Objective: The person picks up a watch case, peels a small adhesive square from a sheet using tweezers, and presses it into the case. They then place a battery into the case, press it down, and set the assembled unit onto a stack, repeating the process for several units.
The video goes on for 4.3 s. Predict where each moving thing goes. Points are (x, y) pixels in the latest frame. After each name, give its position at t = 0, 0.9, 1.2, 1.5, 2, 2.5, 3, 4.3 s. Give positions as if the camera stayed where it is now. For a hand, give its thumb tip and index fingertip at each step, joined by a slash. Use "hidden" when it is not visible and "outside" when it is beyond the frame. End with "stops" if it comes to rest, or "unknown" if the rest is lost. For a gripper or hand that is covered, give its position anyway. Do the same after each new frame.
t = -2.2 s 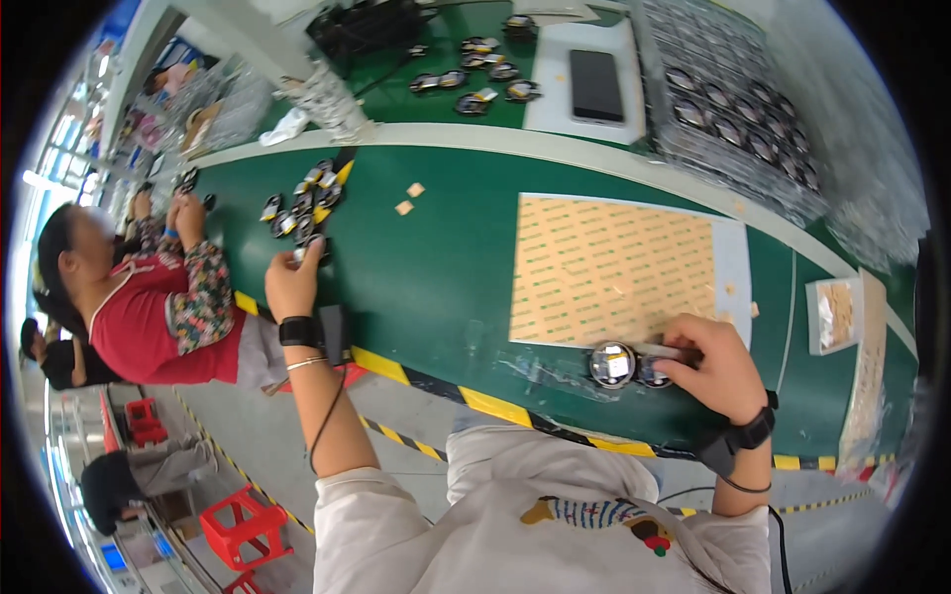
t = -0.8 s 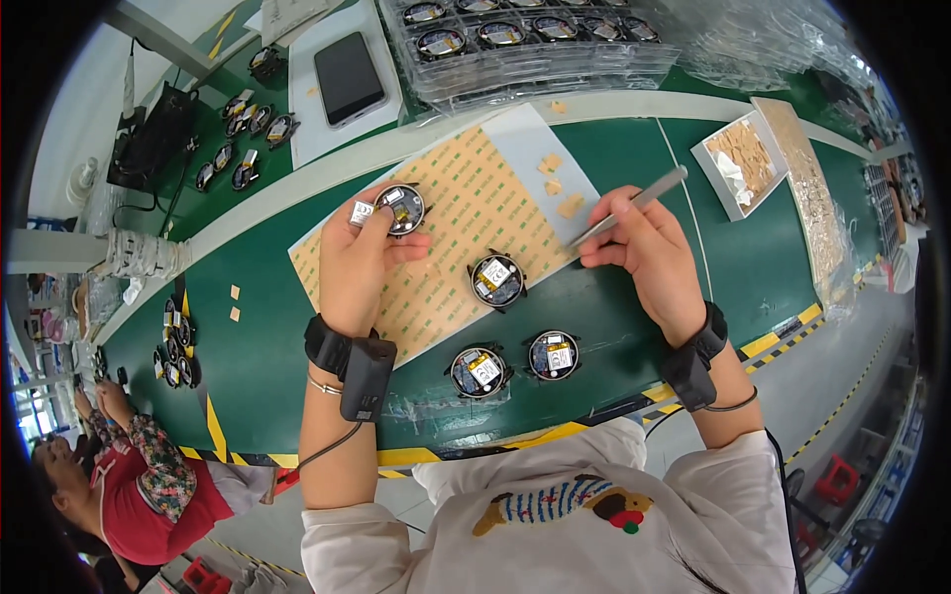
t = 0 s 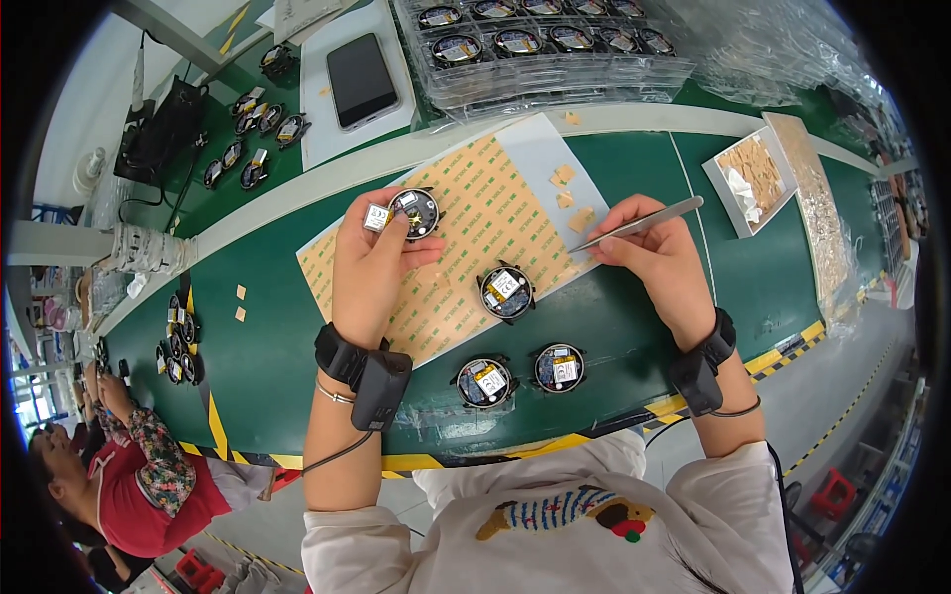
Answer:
metal tweezers: (636, 224) (654, 215) (660, 215) (655, 239) (647, 240) (660, 197) (597, 202) (607, 297)
round black watch case: (413, 214) (412, 213) (413, 214) (415, 215) (416, 214) (416, 214) (506, 275) (478, 268)
small tan adhesive square: (576, 255) (578, 247) (576, 261) (574, 262) (567, 250) (585, 214) (513, 281) (480, 262)
right hand: (608, 239)/(610, 231) (625, 231)/(627, 220) (628, 233)/(630, 214) (625, 260)/(620, 243) (624, 257)/(625, 242) (632, 203)/(634, 192) (564, 237)/(573, 181) (565, 297)/(573, 277)

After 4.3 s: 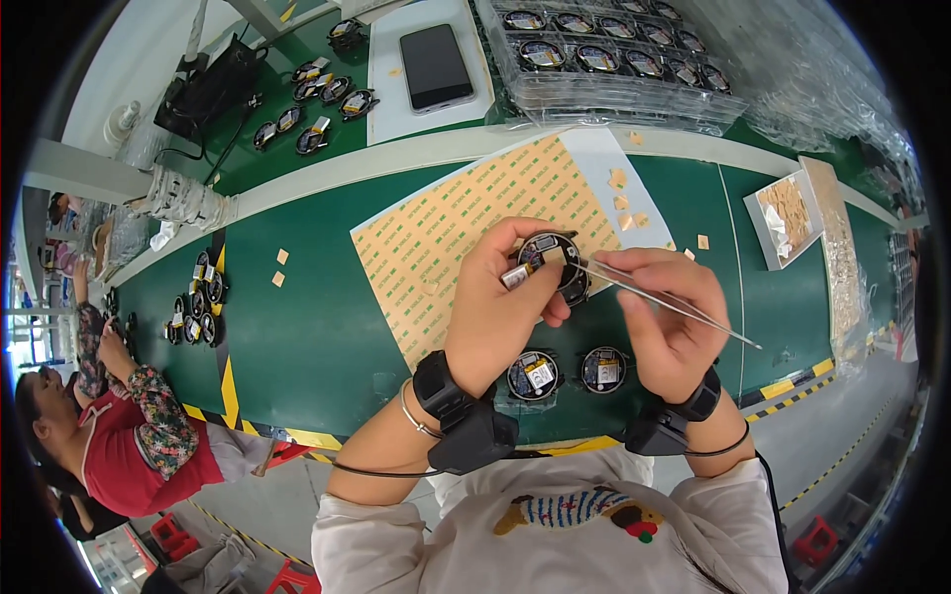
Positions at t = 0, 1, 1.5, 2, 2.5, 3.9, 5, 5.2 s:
metal tweezers: (669, 301) (678, 283) (725, 252) (676, 262) (664, 249) (654, 300) (645, 260) (662, 247)
round black watch case: (547, 261) (571, 264) (574, 257) (581, 266) (585, 277) (573, 267) stops
small tan adhesive square: (553, 255) (575, 261) hidden hidden hidden hidden hidden hidden
left hand: (559, 258)/(559, 241) (536, 267)/(577, 227) (552, 272)/(576, 221) (560, 289)/(582, 242) (570, 293)/(591, 253) (564, 271)/(584, 241) (571, 274)/(579, 233) (572, 273)/(583, 234)
right hand: (629, 297)/(644, 279) (638, 278)/(648, 261) (667, 253)/(674, 237) (604, 287)/(612, 265) (613, 273)/(611, 246) (601, 280)/(609, 270) stops

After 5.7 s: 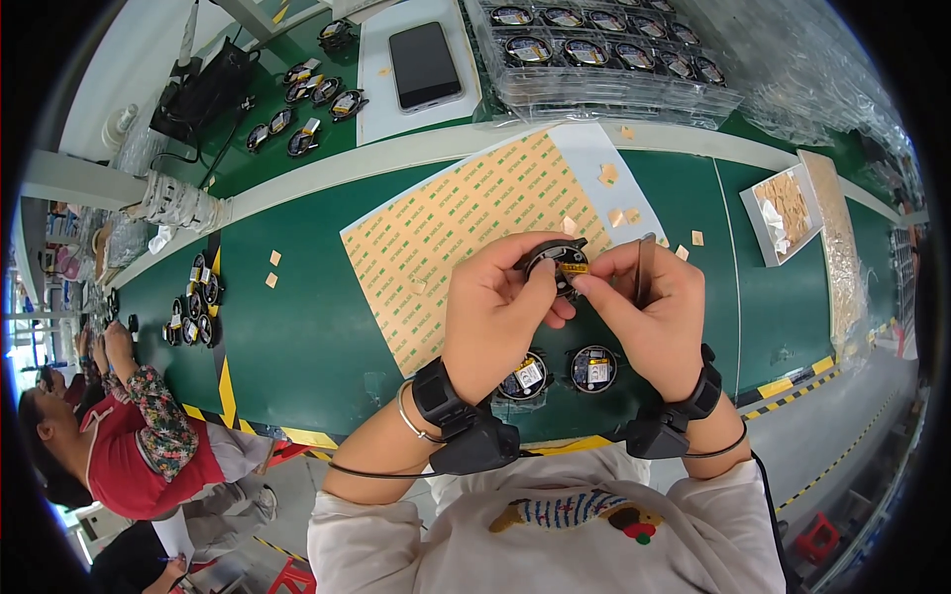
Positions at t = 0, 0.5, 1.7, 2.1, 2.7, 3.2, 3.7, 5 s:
metal tweezers: (643, 272) (639, 261) (615, 249) (572, 226) (539, 218) (572, 199) (604, 182) (604, 182)
round black watch case: (556, 267) (564, 265) (565, 292) (558, 262) (557, 264) (555, 262) (554, 279) (594, 332)
round black watch case: hidden hidden hidden (556, 274) (556, 274) (556, 274) (557, 286) (587, 325)
round black watch case: (593, 368) (593, 368) (593, 368) (593, 368) (593, 368) (593, 368) (593, 368) (560, 342)
round black watch case: (523, 376) (523, 376) (523, 376) (523, 376) (520, 373) (512, 373) (504, 381) (504, 387)
left hand: (552, 270)/(563, 236) (559, 281)/(571, 240) (560, 310)/(552, 278) (532, 401)/(511, 328) (536, 392)/(512, 340) (511, 399)/(500, 347) (508, 411)/(492, 356) (289, 227)/(254, 200)
right hand: (583, 285)/(598, 279) (577, 276)/(590, 271) (578, 287)/(593, 276) (566, 263)/(564, 248) (556, 249)/(537, 239) (627, 223)/(579, 202) (587, 270)/(532, 276) (577, 367)/(575, 309)

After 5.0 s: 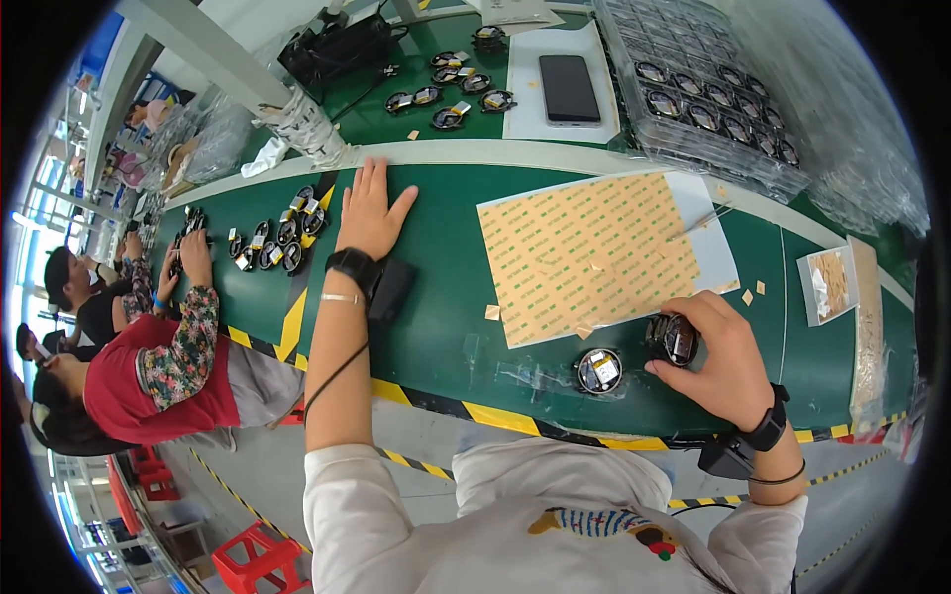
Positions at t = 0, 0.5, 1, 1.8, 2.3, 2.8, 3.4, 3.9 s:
round black watch case: (679, 339) (679, 343) (674, 344) (680, 350) (675, 352) (631, 370) (606, 379) (682, 31)
round black watch case: (667, 339) (668, 344) (661, 345) (664, 349) (660, 351) (617, 368) (596, 374) (680, 42)
round black watch case: (655, 339) (655, 338) (651, 340) (660, 343) (654, 348) (607, 370) (585, 377) (677, 44)
round black watch case: (599, 370) (599, 370) (599, 370) (599, 370) (599, 370) (599, 370) (579, 377) (677, 51)
left hand: (409, 191)/(380, 156) (422, 164)/(430, 149) (418, 154)/(432, 138) (414, 144)/(420, 143) (388, 223)/(382, 198) (496, 372)/(500, 312) (447, 362)/(446, 365) (405, 351)/(406, 351)
right hand: (662, 366)/(672, 313) (660, 370)/(673, 316) (655, 373)/(666, 317) (661, 376)/(676, 322) (657, 380)/(667, 324) (624, 395)/(623, 341) (612, 386)/(596, 347) (659, 24)/(685, 42)

